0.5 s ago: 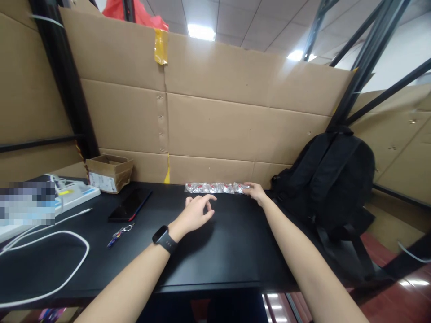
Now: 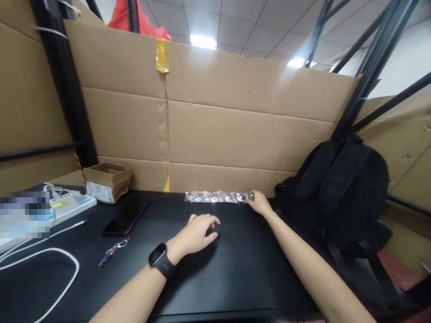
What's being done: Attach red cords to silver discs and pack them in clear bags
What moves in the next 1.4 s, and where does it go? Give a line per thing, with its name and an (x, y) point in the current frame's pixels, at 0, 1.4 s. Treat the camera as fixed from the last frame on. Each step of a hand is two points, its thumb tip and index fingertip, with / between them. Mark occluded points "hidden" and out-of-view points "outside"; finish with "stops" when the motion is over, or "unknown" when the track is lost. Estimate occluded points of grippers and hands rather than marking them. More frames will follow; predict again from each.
left hand: (217, 234)/(221, 225) (205, 227)/(209, 216)
right hand: (247, 201)/(248, 196) (244, 227)/(240, 216)

